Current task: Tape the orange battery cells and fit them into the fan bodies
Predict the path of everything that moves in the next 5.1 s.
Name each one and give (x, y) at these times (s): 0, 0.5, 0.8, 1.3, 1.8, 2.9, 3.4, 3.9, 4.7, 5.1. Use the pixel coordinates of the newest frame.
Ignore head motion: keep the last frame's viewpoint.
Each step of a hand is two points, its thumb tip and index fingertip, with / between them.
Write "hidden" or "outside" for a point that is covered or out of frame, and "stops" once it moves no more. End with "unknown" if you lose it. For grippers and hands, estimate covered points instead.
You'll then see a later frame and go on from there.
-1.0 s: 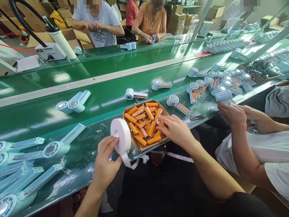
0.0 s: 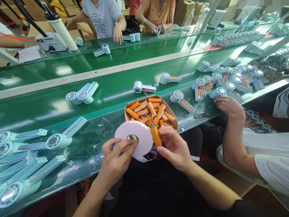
white tape roll: (134, 139) (138, 146) (105, 139) (99, 144) (97, 142) (133, 149) (99, 139) stops
orange battery cell: (156, 136) (161, 126) (118, 166) (132, 155) (131, 160) (161, 139) (178, 122) (149, 104) (128, 91) (131, 91)
light blue fan body: (88, 95) (88, 95) (88, 95) (88, 95) (88, 95) (88, 95) (88, 95) (111, 91) (121, 92) (125, 91)
left hand: (127, 147)/(137, 143) (139, 154)/(137, 144) (111, 149)/(111, 139) (112, 155)/(103, 150) (118, 154)/(102, 144) (132, 157)/(139, 154) (111, 105)/(108, 98) (122, 96)/(119, 96) (126, 90)/(124, 89) (129, 89)/(126, 88)
right hand: (155, 147)/(157, 136) (165, 126)/(166, 113) (179, 117)/(181, 108) (139, 174)/(136, 151) (127, 184)/(127, 157) (166, 138)/(171, 130) (172, 124)/(181, 115) unknown

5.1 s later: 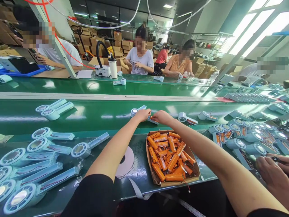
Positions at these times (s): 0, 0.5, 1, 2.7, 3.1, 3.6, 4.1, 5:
white tape roll: (124, 161) (124, 161) (124, 161) (141, 161) (170, 184) (168, 182) (149, 188) (126, 165)
orange battery cell: (153, 119) (158, 119) hidden (193, 124) stops
orange battery cell: hidden hidden hidden (218, 197) (213, 187) (200, 186) (282, 174) (263, 211)
light blue fan body: (151, 119) (153, 118) (155, 118) (183, 119) stops
light blue fan body: (137, 112) (137, 112) (137, 112) (137, 112) (137, 112) (137, 112) (137, 112) (155, 115)
left hand: (151, 117)/(148, 115) (151, 115)/(151, 116) (153, 115)/(154, 115) (137, 184)/(141, 174) (158, 197)/(164, 191) (150, 193)/(161, 188) (137, 207)/(140, 192) (150, 120)/(149, 118)
right hand: (152, 119)/(150, 120) (156, 117)/(154, 119) (156, 121)/(153, 120) (218, 200)/(208, 187) (207, 192)/(217, 198) (184, 198)/(180, 174) (266, 177)/(275, 172) (262, 209)/(263, 200)

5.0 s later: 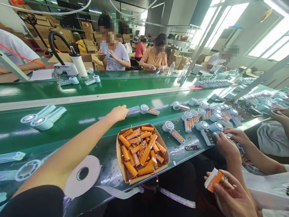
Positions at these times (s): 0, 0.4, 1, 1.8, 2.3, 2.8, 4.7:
white tape roll: (83, 175) (83, 175) (83, 175) (82, 177) (78, 189) (97, 174) (85, 186)
orange battery cell: (214, 180) (135, 116) (123, 119) (130, 119) (138, 119) stops
orange battery cell: hidden hidden hidden hidden hidden (128, 151) (177, 144)
light blue fan body: (129, 112) (121, 119) (122, 119) (128, 117) (134, 117) stops
left hand: (126, 118)/(126, 115) (120, 119)/(122, 119) (129, 114)/(127, 115) (83, 184)/(89, 172) (82, 200)/(83, 194) (96, 188)/(99, 179) (65, 175)/(67, 165)
right hand: (214, 178)/(217, 170) (139, 117)/(140, 111) (128, 121)/(127, 120) (132, 119)/(131, 119) outside (133, 156)/(124, 160) (170, 149)/(174, 137)

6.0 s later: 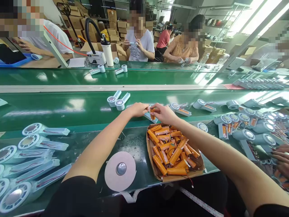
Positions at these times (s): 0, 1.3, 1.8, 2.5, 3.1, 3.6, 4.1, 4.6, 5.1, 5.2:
white tape roll: (121, 171) (121, 171) (121, 171) (121, 171) (121, 171) (129, 173) (142, 176) (160, 181) (150, 189) (127, 164)
orange battery cell: (153, 114) (158, 113) hidden hidden (191, 112) stops
orange battery cell: hidden hidden hidden hidden hidden hidden (186, 167) (192, 193) (285, 160) (279, 173)
light blue fan body: (147, 115) (156, 115) (156, 116) (162, 114) (189, 111) stops
left hand: (146, 111)/(147, 112) (154, 106)/(154, 105) (157, 105)/(157, 105) (162, 105)/(163, 105) (115, 187)/(121, 173) unknown
right hand: (152, 113)/(150, 110) (158, 115)/(156, 112) (156, 120)/(156, 117) (162, 119)/(162, 117) (172, 123)/(168, 123) outside (183, 162)/(180, 154) (170, 183)/(166, 165) (275, 155)/(257, 144) (287, 165)/(275, 153)

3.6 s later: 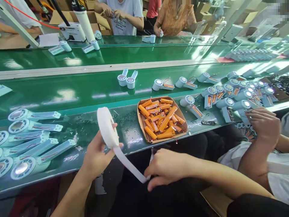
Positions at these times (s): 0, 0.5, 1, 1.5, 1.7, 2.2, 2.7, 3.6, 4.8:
white tape roll: (118, 137) (127, 133) (144, 135) (137, 144) (116, 129) (104, 120) (104, 120) (104, 120) (134, 118)
orange battery cell: hidden (166, 125) (163, 137) (238, 106) (230, 118) (193, 99) (167, 85) (156, 81) (178, 77)
light blue fan body: (132, 81) (132, 81) (132, 81) (132, 81) (132, 81) (145, 76) (148, 90) (149, 82) (173, 78)
right hand: (143, 181)/(146, 176) (168, 126)/(166, 121) (155, 141)/(153, 130) (237, 105)/(227, 101) (243, 111)/(239, 105) unknown

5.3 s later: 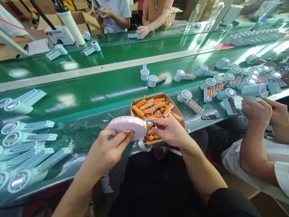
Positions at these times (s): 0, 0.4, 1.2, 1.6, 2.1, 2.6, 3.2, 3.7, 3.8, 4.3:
white tape roll: (127, 128) (131, 122) (99, 127) (102, 125) (102, 125) (102, 125) (102, 125) (102, 125) (102, 125) (92, 130)
orange battery cell: (149, 127) (150, 123) (225, 108) (228, 131) (228, 133) (153, 79) (144, 83) (146, 83) (146, 83) (148, 83)
light blue fan body: (145, 73) (145, 73) (145, 73) (155, 62) (148, 67) (136, 84) (138, 84) (139, 84) (139, 82) (142, 80)
left hand: (123, 139)/(135, 135) (128, 134)/(138, 132) (104, 130)/(101, 121) (156, 74)/(153, 65) (139, 81)/(142, 78) (132, 90)/(134, 92) (141, 84)/(138, 83) (144, 81)/(142, 80) (144, 79)/(142, 77) (98, 140)/(99, 129)
right hand: (143, 135)/(140, 133) (149, 128)/(148, 131) (230, 106)/(220, 101) (229, 130)/(221, 124) (231, 131)/(220, 126) (154, 79)/(154, 76) (144, 83)/(142, 81) (141, 89)/(140, 89) (140, 86)/(140, 87) (169, 145)/(169, 150)

